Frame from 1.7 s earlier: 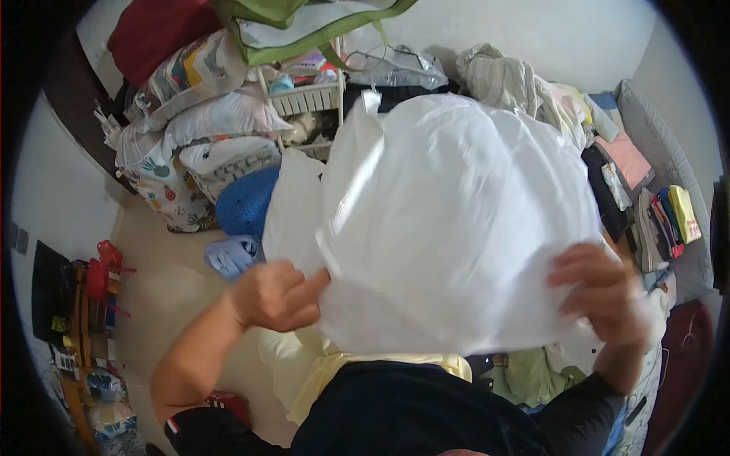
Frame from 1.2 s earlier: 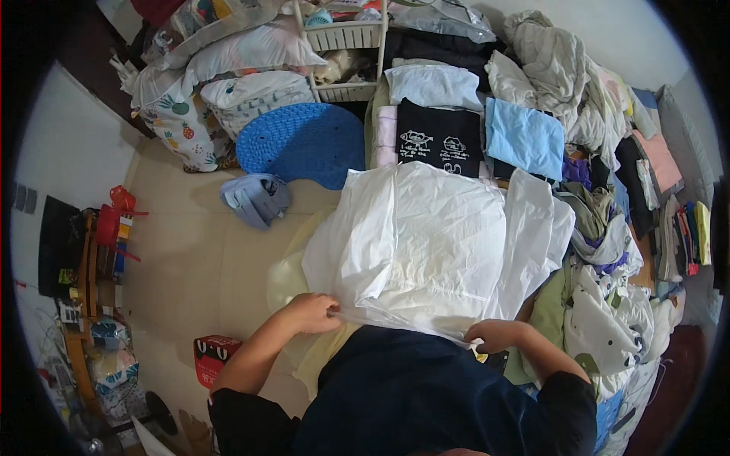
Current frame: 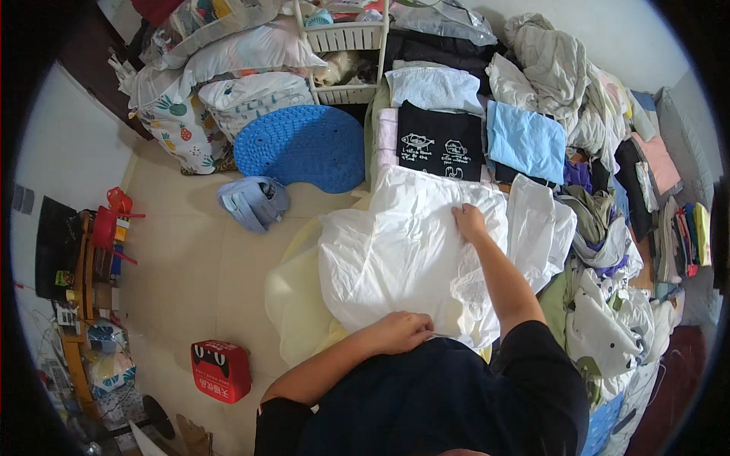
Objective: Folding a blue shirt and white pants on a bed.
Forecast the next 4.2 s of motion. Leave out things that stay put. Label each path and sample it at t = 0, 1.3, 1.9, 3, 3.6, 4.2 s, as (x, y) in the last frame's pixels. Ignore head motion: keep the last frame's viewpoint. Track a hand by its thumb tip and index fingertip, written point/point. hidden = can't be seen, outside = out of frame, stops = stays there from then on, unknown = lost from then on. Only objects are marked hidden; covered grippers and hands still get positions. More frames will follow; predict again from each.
white zip-up jacket: (424, 256) (421, 251) (430, 249) (437, 253) (448, 247) (454, 248)
left hand: (429, 335)/(428, 330) (355, 253)/(332, 202) (422, 338)/(430, 309) (429, 301)/(430, 290) (465, 279)/(468, 281) (516, 239)/(512, 207)
right hand: (454, 204)/(458, 209) (382, 152)/(393, 158) (397, 214)/(400, 193) (482, 314)/(501, 296) (533, 286)/(528, 285) (475, 361)/(483, 362)

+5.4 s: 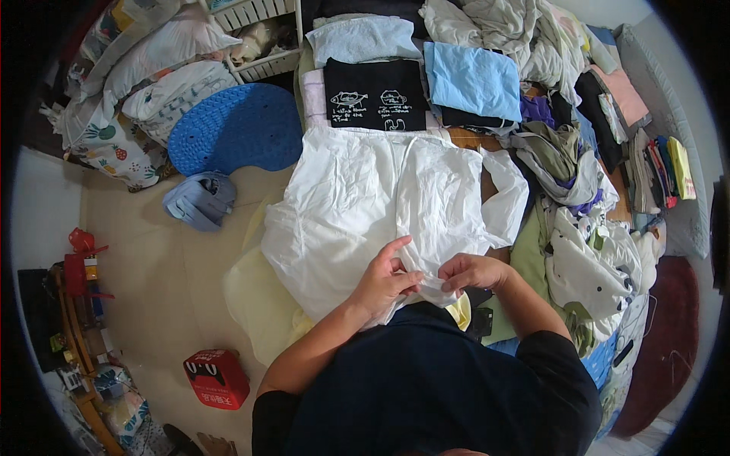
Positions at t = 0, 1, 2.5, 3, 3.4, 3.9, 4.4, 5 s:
left hand: (419, 274)/(410, 242) (386, 147)/(377, 135) (385, 155)/(379, 143) (394, 172)/(388, 170) (395, 172)/(390, 168) (396, 174)/(393, 177) (394, 175)/(391, 177) (386, 153)/(384, 159)
right hand: (442, 291)/(448, 295) (412, 154)/(419, 150) (399, 151)/(398, 147) (401, 164)/(399, 156) (400, 160)/(400, 154) (402, 173)/(395, 164) (401, 166)/(399, 162) (404, 179)/(398, 171)

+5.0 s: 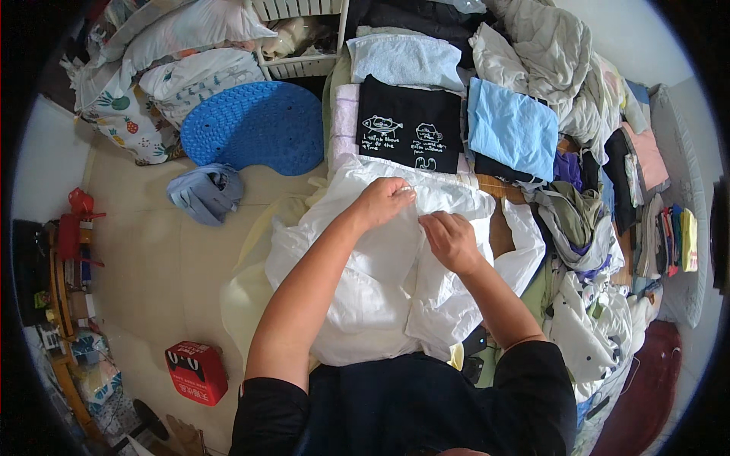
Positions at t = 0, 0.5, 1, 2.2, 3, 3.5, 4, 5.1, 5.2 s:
left hand: (413, 196)/(409, 201) (421, 226)/(415, 224) (419, 244)/(413, 245) (415, 209)/(419, 204) (416, 213)/(423, 209) (418, 217)/(425, 214) (422, 216)/(427, 213) (423, 214)/(429, 208) (423, 225)/(431, 220)
right hand: (427, 229)/(424, 221) (427, 214)/(429, 211) (434, 201)/(437, 200) (429, 216)/(428, 220) (431, 219)/(428, 224) (431, 221)/(428, 226) (431, 212)/(427, 214) (439, 181)/(433, 185) (445, 170)/(439, 175)

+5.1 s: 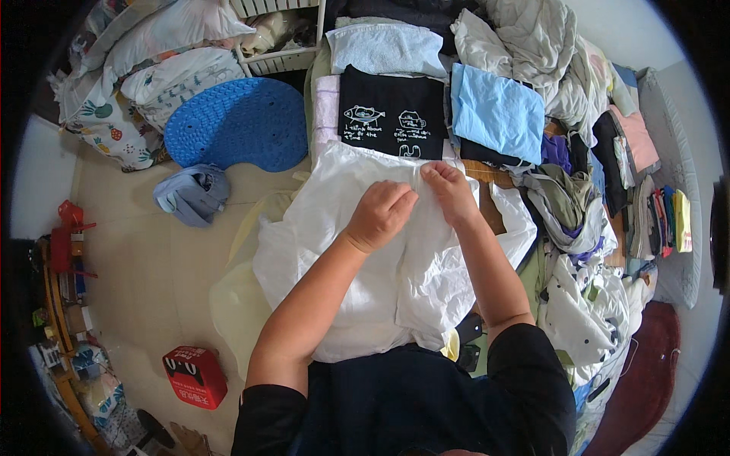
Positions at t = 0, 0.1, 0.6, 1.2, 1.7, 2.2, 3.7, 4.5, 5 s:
white zip-up jacket: (394, 251) (394, 249) (391, 243) (384, 248) (384, 246) (378, 259) (368, 265) (350, 279) (364, 252)
left hand: (408, 202)/(415, 196) (409, 213)/(417, 208) (401, 283)/(409, 278) (381, 309)/(382, 288) (387, 350)/(384, 330) (305, 352)/(299, 331) (274, 272)/(277, 280) (250, 282)/(256, 277) (259, 276)/(250, 267)
right hand: (424, 167)/(418, 172) (430, 157)/(423, 162) (431, 125)/(432, 128) (423, 141)/(431, 131) (403, 301)/(406, 286) (441, 342)/(443, 303) (354, 382)/(331, 374) (372, 391)/(345, 383) (405, 354)/(374, 329)

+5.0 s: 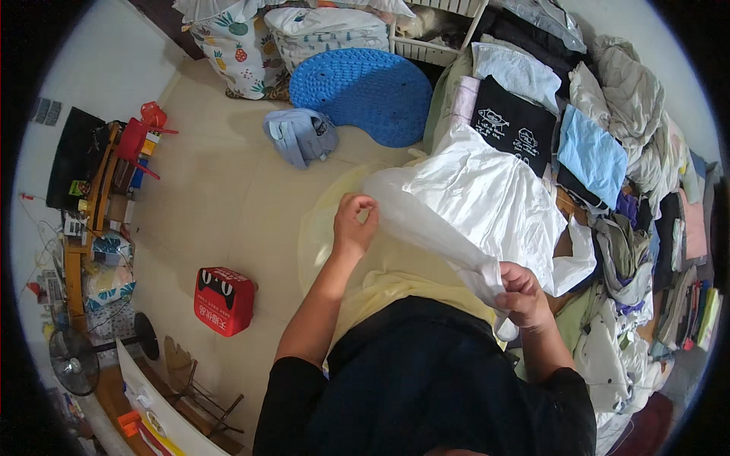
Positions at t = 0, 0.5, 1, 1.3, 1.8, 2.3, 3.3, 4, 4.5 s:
white zip-up jacket: (485, 211) (485, 206) (485, 209) (483, 210) (460, 232) (460, 229) (446, 230) (434, 237) (447, 247)
left hand: (370, 210)/(366, 199) (422, 227)/(420, 211) (433, 221)/(430, 214) (381, 219)/(380, 214) (343, 259)/(341, 250) (351, 221)/(348, 217) (311, 233)/(316, 251) (282, 231)/(278, 225) (370, 346)/(383, 306)
right hand: (496, 304)/(479, 273) (504, 299)/(485, 267) (512, 293)/(496, 262) (506, 302)/(492, 269) (446, 342)/(419, 330) (446, 344)/(420, 331) (404, 345)/(376, 330) (389, 347)/(373, 332) (507, 339)/(505, 322)

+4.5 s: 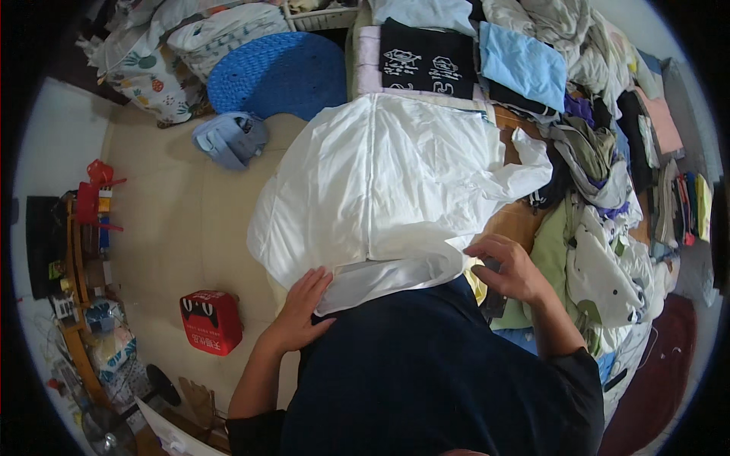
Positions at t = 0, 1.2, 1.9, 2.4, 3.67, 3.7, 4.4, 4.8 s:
white zip-up jacket: (376, 194) (402, 190) (410, 186) (415, 183) (414, 189) (412, 190) (422, 200) (404, 200)
left hand: (335, 319)/(332, 275) (456, 303)/(459, 293) (459, 318)/(471, 314) (462, 318)/(474, 319) (474, 314)/(481, 319) (474, 314)/(482, 320) (490, 316)/(491, 328) (518, 289)/(520, 301)
right hand: (476, 274)/(466, 255) (492, 282)/(478, 273) (585, 176)/(578, 171) (603, 179)/(618, 159) (585, 186)/(588, 197) (583, 187)/(587, 199) (646, 215)/(643, 217) (620, 228)/(623, 235)

